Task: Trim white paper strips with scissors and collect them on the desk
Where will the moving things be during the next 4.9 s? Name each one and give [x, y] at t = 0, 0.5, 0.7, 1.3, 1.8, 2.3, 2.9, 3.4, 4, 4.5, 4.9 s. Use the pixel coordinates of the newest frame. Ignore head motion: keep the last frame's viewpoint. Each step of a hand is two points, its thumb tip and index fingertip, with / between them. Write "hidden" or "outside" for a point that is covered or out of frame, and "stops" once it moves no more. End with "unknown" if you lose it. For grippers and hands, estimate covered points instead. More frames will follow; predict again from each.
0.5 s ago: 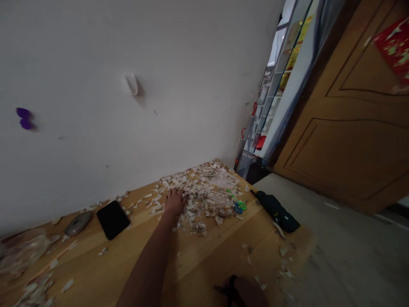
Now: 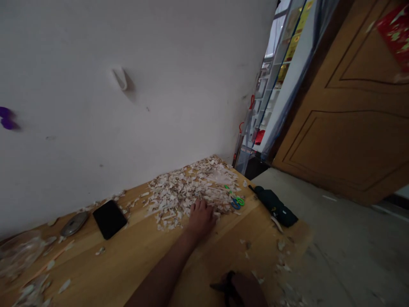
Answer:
black-handled scissors: hidden [227, 285] [176, 261] [164, 252] [160, 260] [161, 259] [160, 262] [148, 274] [149, 273] [151, 270] [152, 270]
small white paper piece: hidden hidden [166, 264] [158, 265] [152, 268] [152, 271] [150, 271] [111, 278] [122, 273] [120, 275] [122, 277]
left hand: [215, 216]/[213, 214] [180, 245]/[182, 248] [160, 270]/[162, 274] [155, 265]/[156, 260] [146, 270]/[151, 266] [148, 267]/[145, 259] [147, 267]/[148, 263] [109, 276]/[107, 274] [127, 272]/[128, 269] [119, 274]/[123, 271] [124, 271]/[125, 272]

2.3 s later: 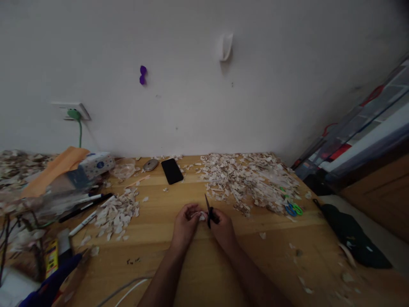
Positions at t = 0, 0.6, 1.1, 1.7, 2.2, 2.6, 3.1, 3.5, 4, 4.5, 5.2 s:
black-handled scissors: [210, 212] [209, 214] [197, 217] stops
small white paper piece: [203, 217] [201, 216] [178, 205] [183, 206] [183, 206] [184, 209] [186, 208] [186, 210] [184, 208] [183, 207] [188, 208]
left hand: [202, 212]/[197, 206] [201, 212]/[199, 210] [179, 203]/[174, 202] [187, 207]/[185, 206] [185, 205]/[183, 205] [187, 205]/[185, 207] [191, 204]/[187, 210] [192, 207]/[188, 212] [190, 206]/[189, 209] [188, 205]/[187, 205] [189, 207]/[188, 209]
right hand: [205, 213]/[204, 215] [205, 215]/[204, 217] [199, 227]/[199, 219] [201, 224]/[200, 220] stops

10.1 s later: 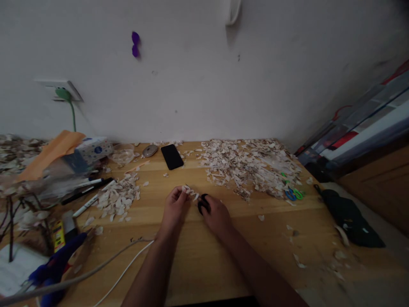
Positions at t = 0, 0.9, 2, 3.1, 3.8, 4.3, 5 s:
black-handled scissors: [200, 200] [200, 199] [236, 191] [257, 243] [223, 201] [205, 179] [209, 178]
small white paper piece: [187, 189] [185, 191] [166, 179] hidden hidden hidden hidden
left hand: [189, 189]/[188, 192] [189, 191]/[191, 190] [164, 186]/[164, 180] [190, 192]/[193, 188] [200, 172]/[204, 169] [212, 156]/[212, 156] [196, 175]/[195, 182]
right hand: [203, 206]/[200, 201] [205, 206]/[202, 202] [229, 190]/[229, 193] [252, 255]/[250, 260] unknown

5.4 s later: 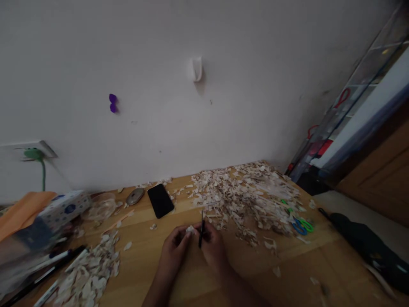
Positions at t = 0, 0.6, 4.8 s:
black-handled scissors: [202, 229] [210, 226] hidden
white paper scrap: [190, 229] [181, 227] hidden
left hand: [191, 232]/[192, 230] [182, 226]/[183, 227] [220, 174]/[221, 172]
right hand: [195, 230]/[195, 228] [201, 226]/[201, 217] unknown

